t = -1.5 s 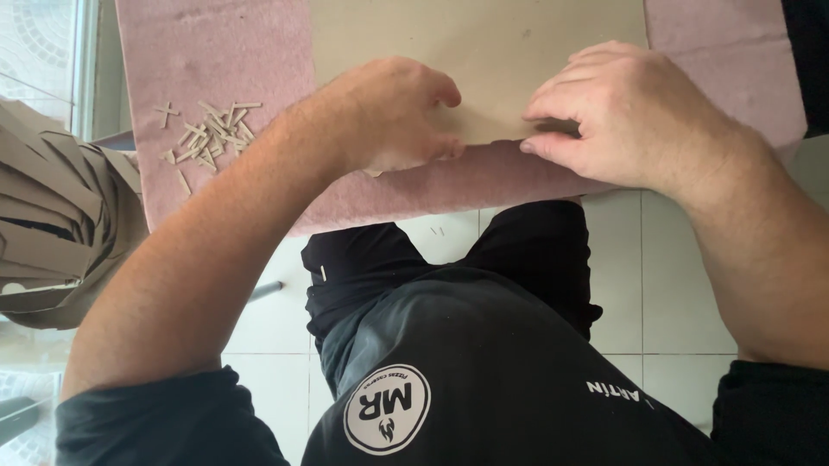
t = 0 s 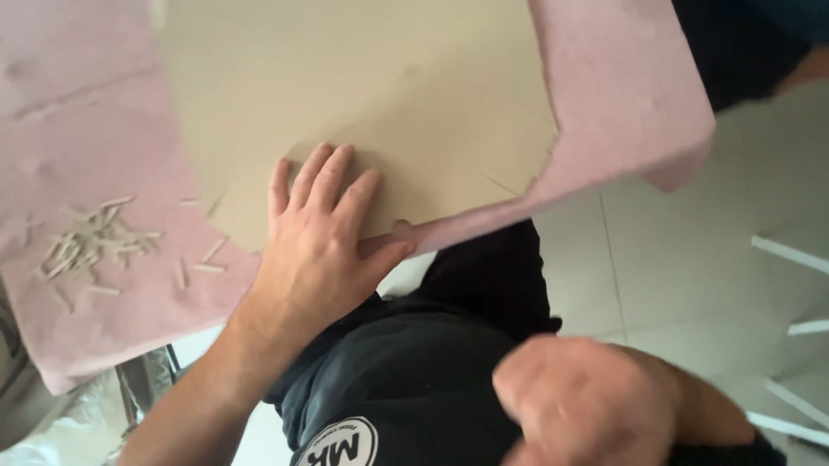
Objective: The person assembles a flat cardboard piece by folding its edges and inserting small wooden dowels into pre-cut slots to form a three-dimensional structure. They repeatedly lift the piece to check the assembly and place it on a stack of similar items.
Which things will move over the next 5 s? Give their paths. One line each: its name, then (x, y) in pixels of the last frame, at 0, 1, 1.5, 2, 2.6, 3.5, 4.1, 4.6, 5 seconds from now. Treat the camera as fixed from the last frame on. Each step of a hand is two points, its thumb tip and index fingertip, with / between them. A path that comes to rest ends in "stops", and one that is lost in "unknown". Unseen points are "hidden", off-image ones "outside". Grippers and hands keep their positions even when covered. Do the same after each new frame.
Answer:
brown die-cut cardboard box blank: (356, 84) (411, 52) (392, 70) (358, 67) (352, 66) (347, 71) (346, 69) (341, 68) (340, 65)
left hand: (412, 244)/(378, 174) (530, 176)/(513, 140) (481, 197)/(461, 210) (476, 207)/(451, 181) (493, 214)/(458, 161) (489, 209)/(503, 180) (494, 205)/(508, 182) (491, 204)/(507, 184) (495, 204)/(499, 190)
right hand: (564, 450)/(551, 457) (562, 240)/(565, 234) (528, 196)/(548, 165) (519, 188)/(539, 168) (509, 190)/(535, 160) (505, 193)/(518, 175) (508, 192)/(514, 173) (508, 195)/(514, 182) (506, 198)/(509, 186)

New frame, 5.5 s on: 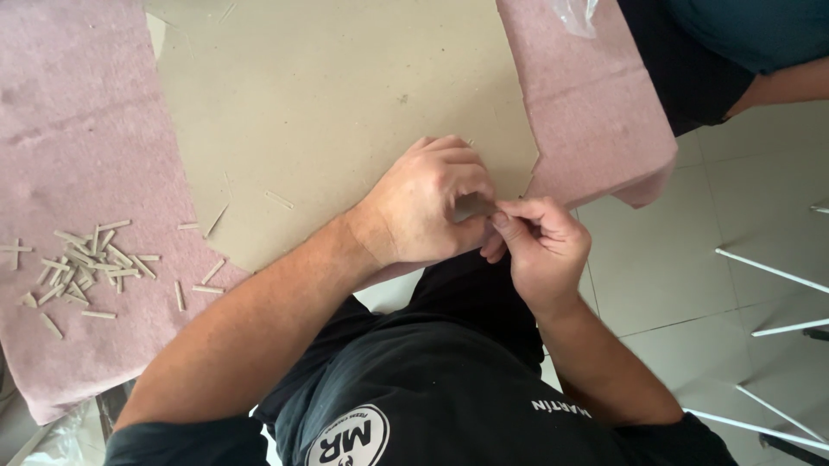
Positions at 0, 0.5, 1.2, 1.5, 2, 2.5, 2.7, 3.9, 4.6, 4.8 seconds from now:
brown die-cut cardboard box blank: (339, 93) (341, 95) (340, 94) (337, 98) (352, 98) (352, 96) (348, 93) (336, 78) (358, 96) (368, 114)
left hand: (486, 224)/(483, 209) (486, 223)/(484, 206) (467, 198)/(471, 182) (508, 233)/(486, 214) (513, 226)/(484, 213) (464, 242)/(450, 186) (372, 254)/(357, 233) (361, 233)/(302, 155) (436, 127)/(418, 128) (416, 235)/(421, 230)
right hand: (494, 212)/(498, 203) (497, 211)/(500, 202) (499, 197)/(505, 188) (518, 213)/(524, 208) (507, 231)/(518, 207) (498, 185)/(502, 200) (503, 187)/(511, 203) (472, 190)/(487, 134) (539, 270)/(578, 196) (538, 293)/(655, 259)

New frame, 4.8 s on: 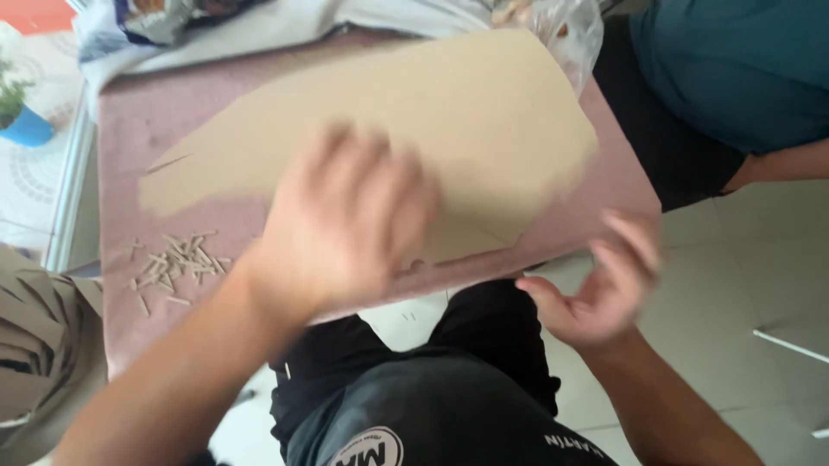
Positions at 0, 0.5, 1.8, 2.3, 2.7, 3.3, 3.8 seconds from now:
brown die-cut cardboard box blank: (402, 123) (362, 153) (361, 141) (363, 139) (367, 140) (355, 146) (363, 154)
left hand: (425, 200)/(428, 197) (313, 294)/(321, 255) (355, 240)/(341, 241) (361, 233)/(342, 234) (374, 238)/(334, 203) (365, 238)/(354, 228) (363, 278)/(336, 263)
right hand: (521, 279)/(602, 244) (411, 267)/(387, 251) (407, 241)/(416, 224) (403, 240)/(420, 228) (387, 244)/(417, 224) (391, 243)/(397, 232) (388, 277)/(401, 243)

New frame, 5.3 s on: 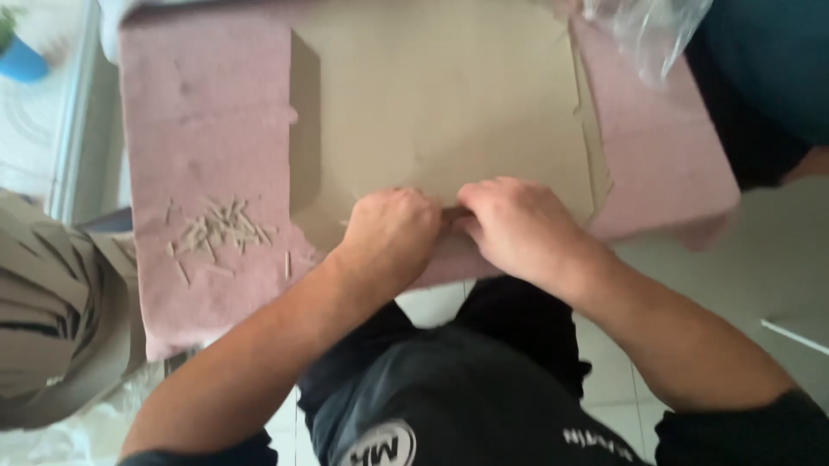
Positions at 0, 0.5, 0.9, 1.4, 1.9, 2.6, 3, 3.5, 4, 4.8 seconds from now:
brown die-cut cardboard box blank: (438, 106) (444, 105) (459, 102) (470, 138) (450, 130) (453, 113) (448, 117) (465, 112) (488, 155) (455, 113)
left hand: (418, 227)/(411, 237) (492, 227)/(471, 162) (499, 217)/(483, 222) (409, 286)/(408, 243) (432, 250)/(435, 248) (457, 215)/(412, 166) (446, 244)/(432, 244) (476, 263)/(442, 210) (380, 284)/(396, 284) (438, 227)/(390, 178)
right hand: (473, 218)/(471, 210) (519, 186)/(546, 174) (575, 269)/(595, 177) (510, 264)/(484, 244) (490, 331)/(483, 242) (470, 210)/(505, 190) (485, 258)/(496, 248) (515, 245)/(518, 196) (556, 251)/(522, 246) (518, 217)/(546, 189)

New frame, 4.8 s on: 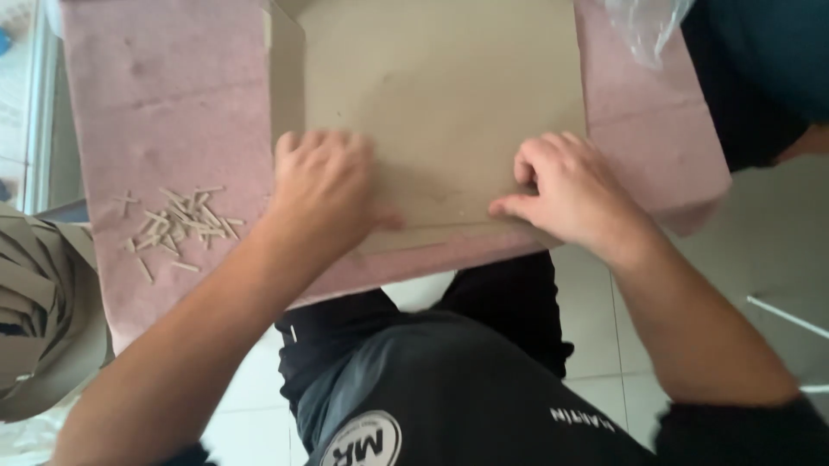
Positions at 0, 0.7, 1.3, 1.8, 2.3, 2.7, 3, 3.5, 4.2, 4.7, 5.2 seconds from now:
brown die-cut cardboard box blank: (430, 101) (418, 127) (374, 103) (382, 89) (395, 95) (392, 93) (389, 91) (385, 102) (387, 90) stops
left hand: (414, 222)/(364, 171) (442, 266)/(442, 263) (405, 221)/(364, 206) (406, 231)/(403, 229) (407, 225)/(398, 221) (402, 221)/(368, 215) (424, 219)/(375, 196) (422, 222)/(401, 174) (405, 211)/(389, 207) (403, 227)/(384, 159) (402, 223)/(385, 163)
right hand: (498, 210)/(527, 181) (553, 299)/(539, 252) (452, 216)/(459, 178) (455, 217)/(462, 214) (453, 217)/(466, 205) (455, 210)/(466, 197) (440, 215)/(468, 197) (468, 214)/(466, 177) (448, 205)/(465, 194) (438, 215)/(472, 208) (439, 215)/(472, 205)

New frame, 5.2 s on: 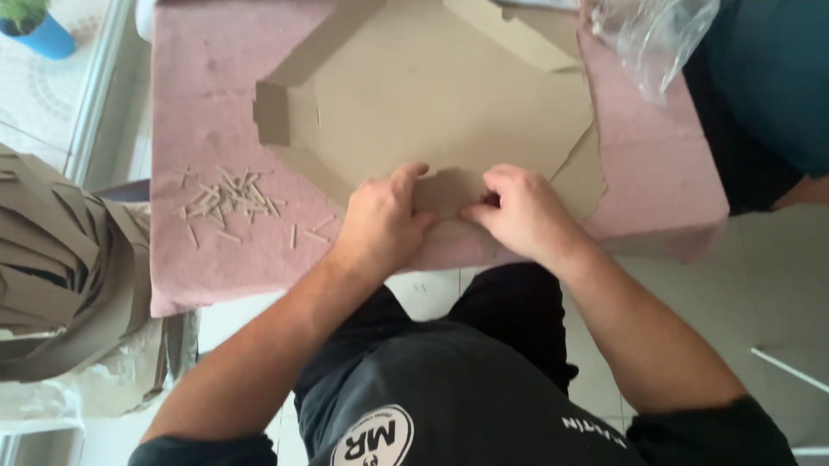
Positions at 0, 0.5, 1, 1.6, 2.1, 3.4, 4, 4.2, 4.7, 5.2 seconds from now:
brown die-cut cardboard box blank: (425, 104) (428, 107) (429, 115) (432, 97) (436, 101) (461, 101) (464, 109) (474, 118) (437, 118) (436, 107)
left hand: (427, 219)/(418, 163) (432, 222)/(420, 172) (438, 261)/(431, 264) (436, 228)/(402, 216) (441, 234)/(405, 204) (454, 205)/(433, 213) (557, 210)/(533, 160) (532, 230)/(516, 210) (439, 276)/(422, 247) (471, 230)/(417, 185)
right hand: (461, 214)/(493, 207) (463, 194)/(483, 199) (470, 257)/(472, 253) (464, 223)/(483, 210) (455, 234)/(479, 201) (492, 207)/(489, 195) (581, 162)/(578, 150) (573, 264)/(586, 178) (500, 250)/(488, 228) (479, 211)/(508, 180)

